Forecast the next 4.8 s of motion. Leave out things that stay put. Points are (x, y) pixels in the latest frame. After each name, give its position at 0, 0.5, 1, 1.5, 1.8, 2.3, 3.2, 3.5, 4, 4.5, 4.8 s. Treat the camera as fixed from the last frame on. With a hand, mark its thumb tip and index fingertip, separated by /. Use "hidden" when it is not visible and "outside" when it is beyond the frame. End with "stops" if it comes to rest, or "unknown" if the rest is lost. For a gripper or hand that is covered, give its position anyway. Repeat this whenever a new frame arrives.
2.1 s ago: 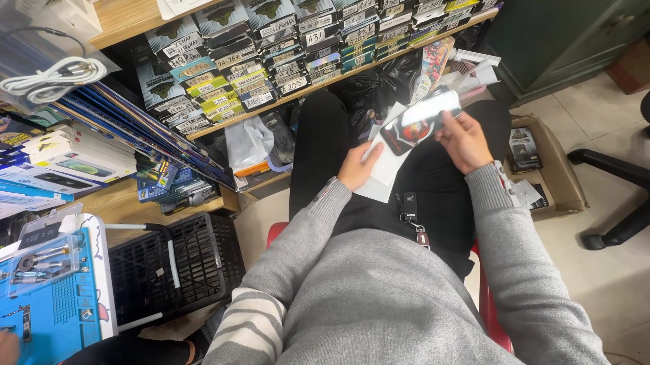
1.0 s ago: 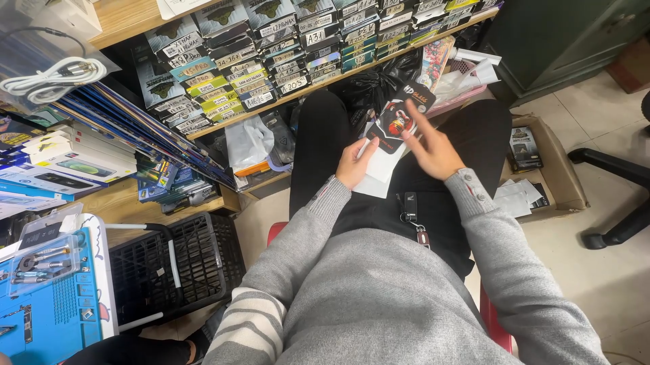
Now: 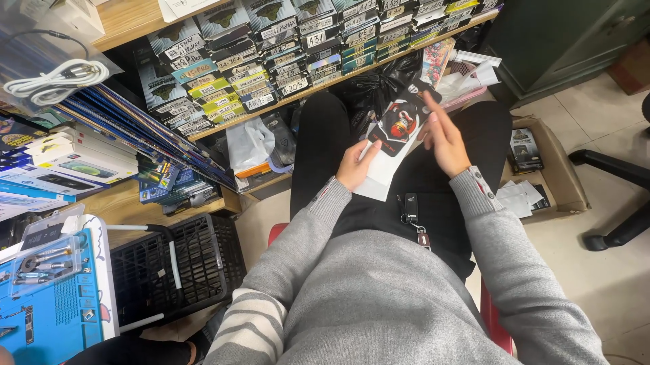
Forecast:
right hand: (435, 115)/(425, 96) (411, 131)/(401, 110) (393, 136)/(377, 128) (439, 112)/(438, 88) (403, 129)/(400, 105) (389, 146)/(375, 133) (403, 130)/(395, 107) (380, 154)/(367, 134) (426, 119)/(412, 107) (428, 115)/(423, 90) (396, 144)/(382, 132)

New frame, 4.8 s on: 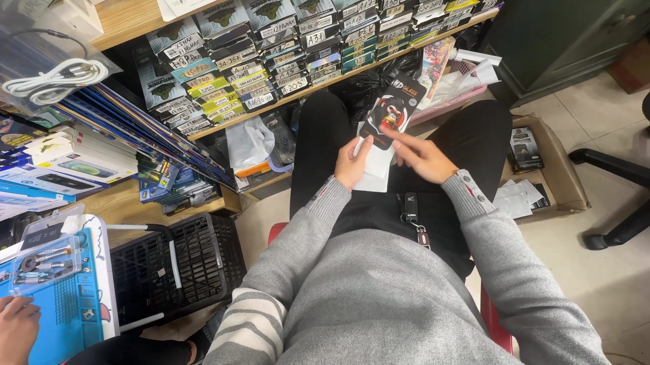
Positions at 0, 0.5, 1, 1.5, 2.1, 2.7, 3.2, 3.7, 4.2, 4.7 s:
black HD Glass screen protector: (392, 113) (388, 109) (402, 119) (400, 119) (403, 118) (409, 129) (406, 123) (407, 119) (411, 127) (406, 122)
white paper sleeve: (379, 159) (377, 158) (384, 162) (383, 163) (384, 163) (387, 170) (385, 167) stops
left hand: (375, 133)/(380, 143) (373, 132)/(378, 142) (384, 139)/(387, 152) (382, 139)/(383, 152) (381, 140)/(382, 152) (386, 150)/(384, 162) (379, 146)/(380, 156) (380, 146)/(382, 152) (389, 147)/(389, 158) (384, 143)/(383, 156)
right hand: (396, 143)/(382, 131) (400, 137)/(384, 141) (445, 109)/(434, 91) (415, 125)/(409, 102) (402, 130)/(386, 140) (437, 110)/(435, 87) (396, 135)/(391, 111) (388, 149)/(373, 137) (432, 111)/(416, 102) (414, 121)/(415, 95)

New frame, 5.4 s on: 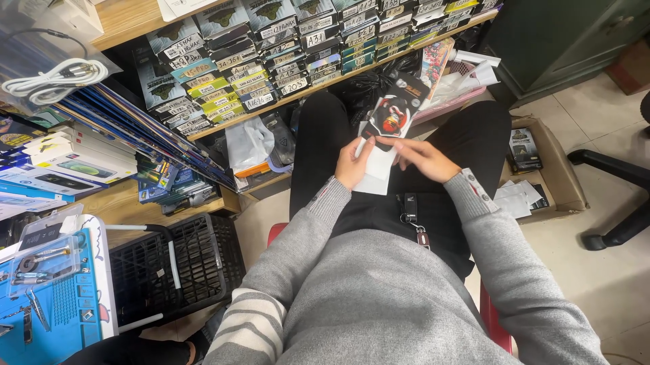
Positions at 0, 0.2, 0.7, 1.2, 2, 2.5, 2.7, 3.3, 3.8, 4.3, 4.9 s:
black HD Glass screen protector: (394, 114) (402, 118) (404, 120) (388, 109) (404, 120) (392, 113) (388, 110) (402, 119) (402, 119) (398, 116) (410, 129)
left hand: (375, 138)/(378, 149) (381, 141)/(382, 155) (384, 139)/(384, 155) (371, 133)/(376, 143) (384, 142)/(384, 155) (375, 134)/(378, 146) (372, 133)/(376, 144) (383, 140)/(384, 153) (381, 142)/(381, 156) (377, 141)/(379, 154) (385, 149)/(385, 161)
right hand: (396, 142)/(382, 144) (418, 120)/(399, 122) (435, 114)/(431, 93) (392, 150)/(376, 140) (448, 106)/(441, 88) (399, 139)/(383, 130) (397, 139)/(385, 161) (437, 111)/(415, 104) (419, 122)/(409, 103) (394, 141)/(377, 134) (437, 109)/(437, 87)

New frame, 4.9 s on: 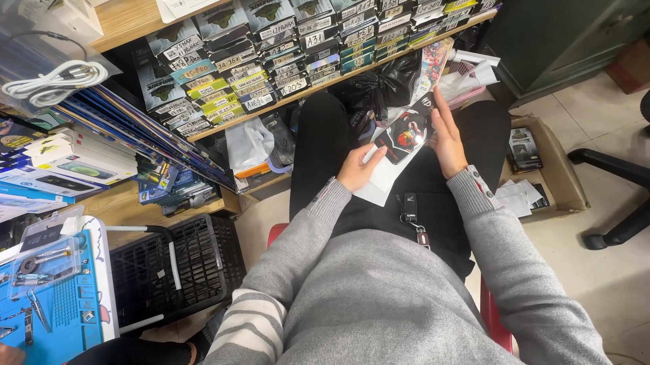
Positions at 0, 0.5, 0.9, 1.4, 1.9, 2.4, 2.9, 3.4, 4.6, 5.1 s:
black HD Glass screen protector: (409, 129) (405, 120) (404, 119) (408, 125) (401, 119) (387, 110) (396, 115) (403, 120) stops
white paper sleeve: (387, 170) (384, 165) (383, 166) (387, 167) (383, 164) (375, 159) (381, 160) (383, 164) stops
left hand: (385, 149)/(385, 161) (380, 143)/(382, 156) (378, 145)/(381, 155) (388, 143)/(386, 158) (382, 140)/(381, 156) (369, 136)/(374, 143) (379, 135)/(382, 148) (383, 140)/(383, 155) stops
right hand: (437, 109)/(436, 86) (388, 143)/(381, 119) (387, 149)/(373, 138) (437, 108)/(427, 93) (411, 128)/(405, 107) (388, 153)/(374, 147) (425, 115)/(404, 123) (436, 116)/(436, 91) (436, 111)/(430, 94) (400, 135)/(400, 106)

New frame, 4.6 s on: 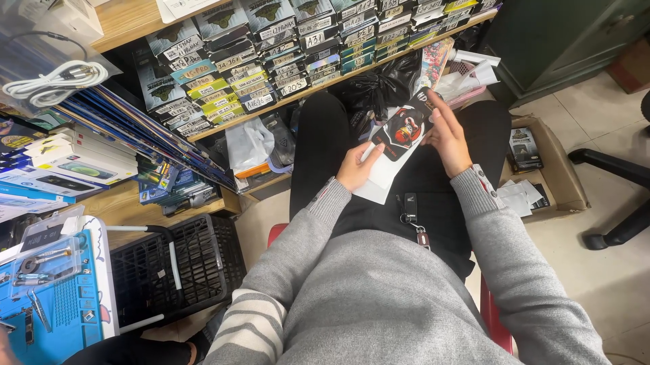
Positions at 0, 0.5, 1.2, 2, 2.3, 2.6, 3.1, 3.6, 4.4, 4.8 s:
black HD Glass screen protector: (407, 125) (406, 123) (410, 123) (406, 122) (396, 114) (396, 114) (404, 120) (389, 110) (407, 121) (400, 134)
white paper sleeve: (387, 167) (386, 166) (388, 167) (386, 165) (380, 162) (381, 161) (386, 163) (378, 158) (387, 165) (395, 177)
left hand: (385, 146)/(386, 159) (385, 143)/(386, 157) (385, 144)/(385, 158) (384, 144)/(385, 158) (374, 140)/(377, 153) (375, 140)/(378, 151) (385, 140)/(384, 155) (373, 132)/(376, 147) (385, 143)/(386, 148) (369, 134)/(378, 137)
right hand: (437, 111)/(430, 94) (400, 135)/(401, 106) (402, 135)/(388, 129) (409, 128)/(408, 102) (383, 154)/(374, 128) (395, 144)/(381, 136) (434, 113)/(434, 91) (396, 140)/(384, 123) (417, 119)/(410, 121) (405, 128)/(400, 128)

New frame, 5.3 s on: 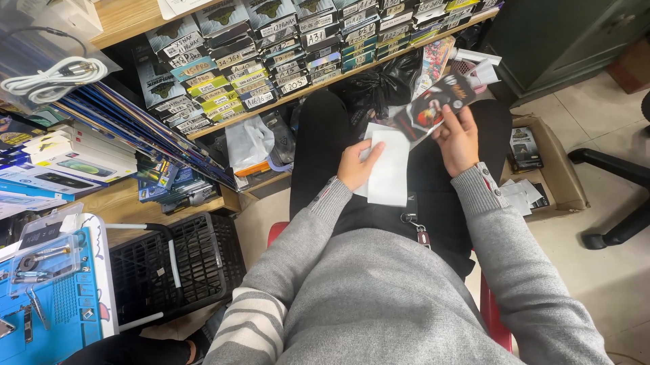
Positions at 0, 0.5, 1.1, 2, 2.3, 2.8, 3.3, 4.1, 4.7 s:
black HD Glass screen protector: (435, 108) (426, 105) (407, 123) (397, 133) (404, 120) hidden hidden hidden hidden
white paper sleeve: (388, 167) (390, 170) (391, 174) (386, 174) (389, 162) (386, 157) (410, 115) (506, 220) (507, 208)
white paper sleeve: (366, 162) (367, 163) (369, 163) (367, 161) (369, 159) (366, 153) (378, 160) stops
left hand: (382, 146)/(379, 144) (390, 143)/(385, 141) (393, 148)/(390, 147) (391, 143)/(386, 145) (392, 149)/(390, 148) (385, 142)/(384, 143) (377, 136)/(385, 139) (381, 142)/(391, 144) (381, 151)/(383, 129)
right hand: (445, 108)/(444, 107) (437, 110)/(438, 101) (416, 123)/(418, 105) (406, 141)/(410, 114) (415, 129)/(421, 106) (396, 145)/(400, 120) (423, 131)/(425, 119) (497, 223)/(501, 226) (490, 223)/(503, 220)

